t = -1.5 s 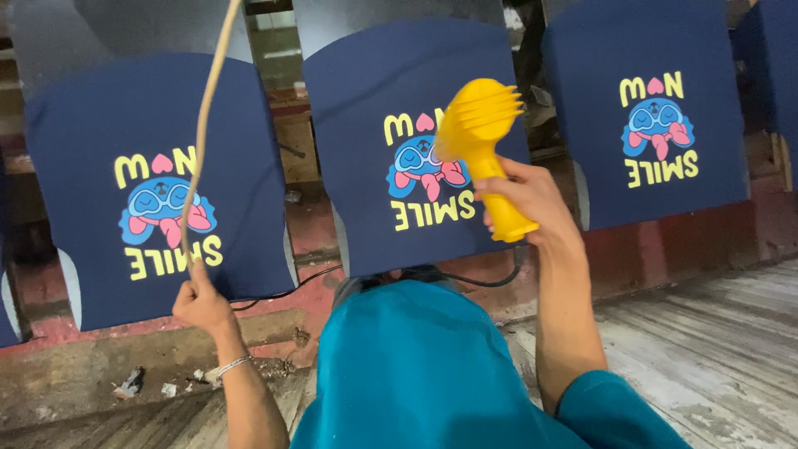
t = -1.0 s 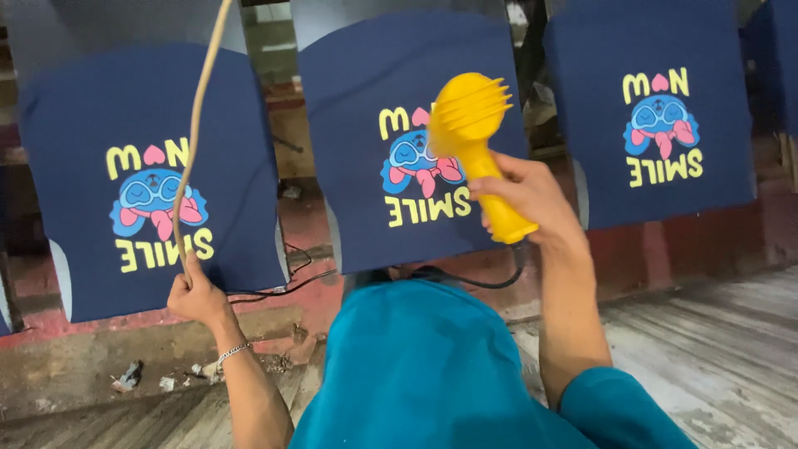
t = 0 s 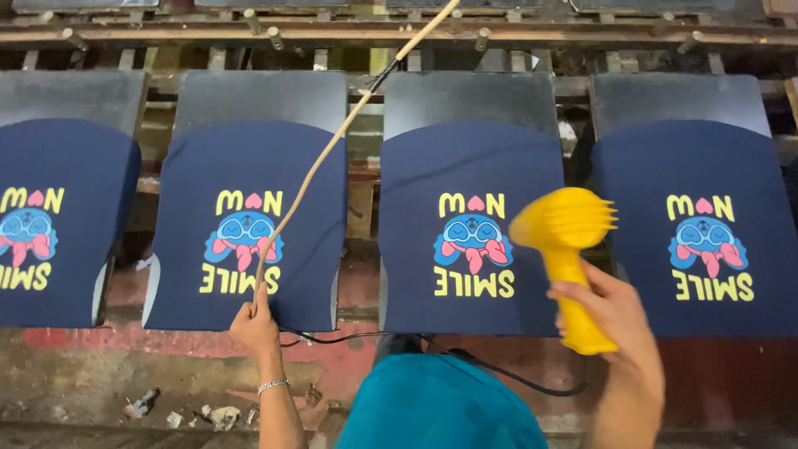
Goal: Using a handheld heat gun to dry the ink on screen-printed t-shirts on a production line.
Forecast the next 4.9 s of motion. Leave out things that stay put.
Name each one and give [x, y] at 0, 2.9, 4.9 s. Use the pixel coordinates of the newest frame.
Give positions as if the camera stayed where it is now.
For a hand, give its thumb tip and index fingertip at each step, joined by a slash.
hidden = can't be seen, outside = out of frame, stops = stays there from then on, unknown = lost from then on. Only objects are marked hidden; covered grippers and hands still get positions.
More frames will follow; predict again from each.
yellow heat gun: [565, 249] [515, 313] [605, 284]
left hand: [262, 286]/[257, 328] [264, 282]/[266, 298] unknown
right hand: [552, 287]/[552, 267] [497, 355]/[503, 335] [592, 314]/[593, 281]

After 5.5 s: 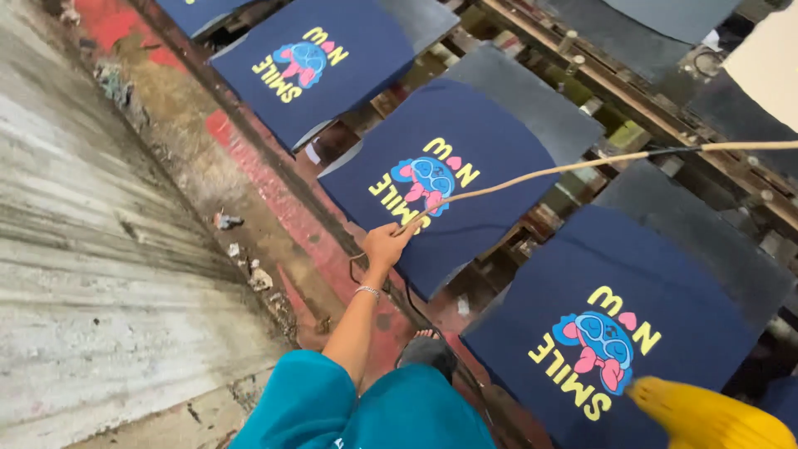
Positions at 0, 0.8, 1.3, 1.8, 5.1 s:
yellow heat gun: outside outside [641, 429] [606, 389] outside
long wooden stick with black tape: [598, 162] [525, 172] [497, 180] [525, 155] [598, 164]
left hand: [418, 222]/[388, 240] [414, 217]/[392, 239] [411, 217]/[389, 241] [399, 209]/[382, 236] [416, 222]/[394, 243]

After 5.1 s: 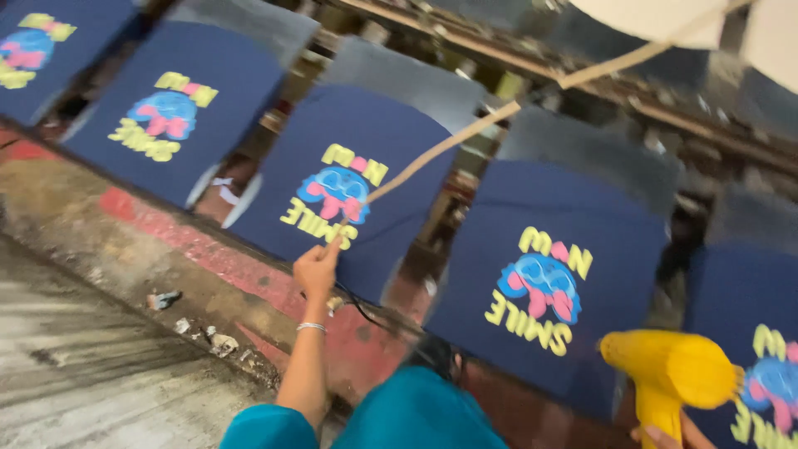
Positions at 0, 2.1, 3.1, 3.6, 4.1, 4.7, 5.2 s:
yellow heat gun: [663, 378] [610, 391] [545, 360] [623, 391] [599, 352] [578, 291] [394, 161]
long wooden stick with black tape: [480, 125] [454, 112] hidden hidden [466, 112] [418, 128] [327, 123]
left hand: [337, 239]/[323, 268] [319, 227]/[309, 258] unknown
right hand: [652, 430]/[646, 411] [604, 423]/[583, 390] [550, 395]/[532, 362] [614, 422]/[604, 385] [593, 385]/[572, 353] [575, 337]/[559, 315] [375, 192]/[394, 179]

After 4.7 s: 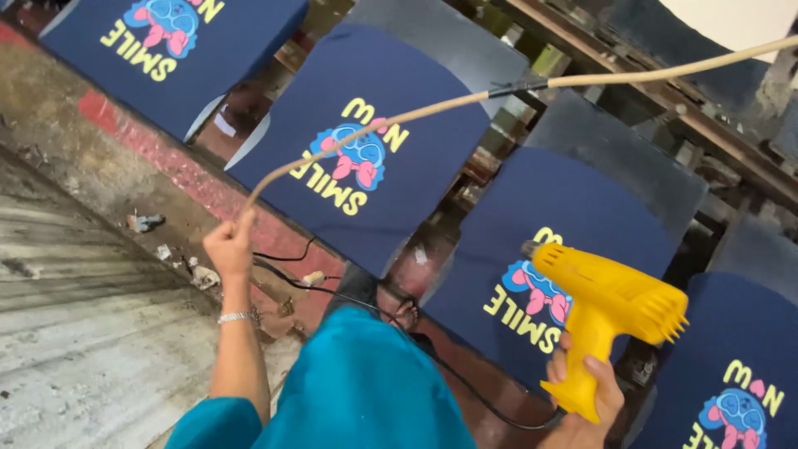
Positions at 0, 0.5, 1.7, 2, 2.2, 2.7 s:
yellow heat gun: [603, 309] [438, 139] [321, 52] [329, 40] [321, 59] [322, 51]
long wooden stick with black tape: [461, 101] [357, 73] outside outside outside outside
left hand: [253, 212]/[248, 245] [159, 130]/[142, 156] [125, 63]/[111, 96] [127, 65]/[115, 97] [130, 69]/[122, 100] [121, 58]/[113, 95]
right hand: [593, 355]/[576, 327] [413, 171]/[432, 158] [288, 77]/[319, 75] [292, 59]/[331, 62] [288, 80]/[323, 80] [290, 66]/[335, 61]

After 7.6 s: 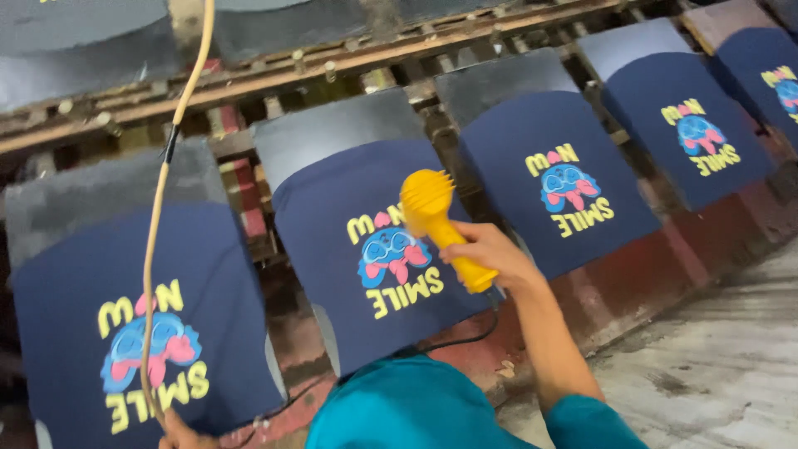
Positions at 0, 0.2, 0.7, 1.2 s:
yellow heat gun: [439, 222] [415, 230] [425, 227] [421, 219]
long wooden stick with black tape: [162, 181] [160, 202] [164, 218] [163, 214]
left hand: [166, 409]/[181, 429] [169, 409]/[193, 443] stops
right hand: [443, 257]/[430, 237] [422, 265]/[408, 242] [427, 263]/[419, 246] [421, 255]/[416, 233]

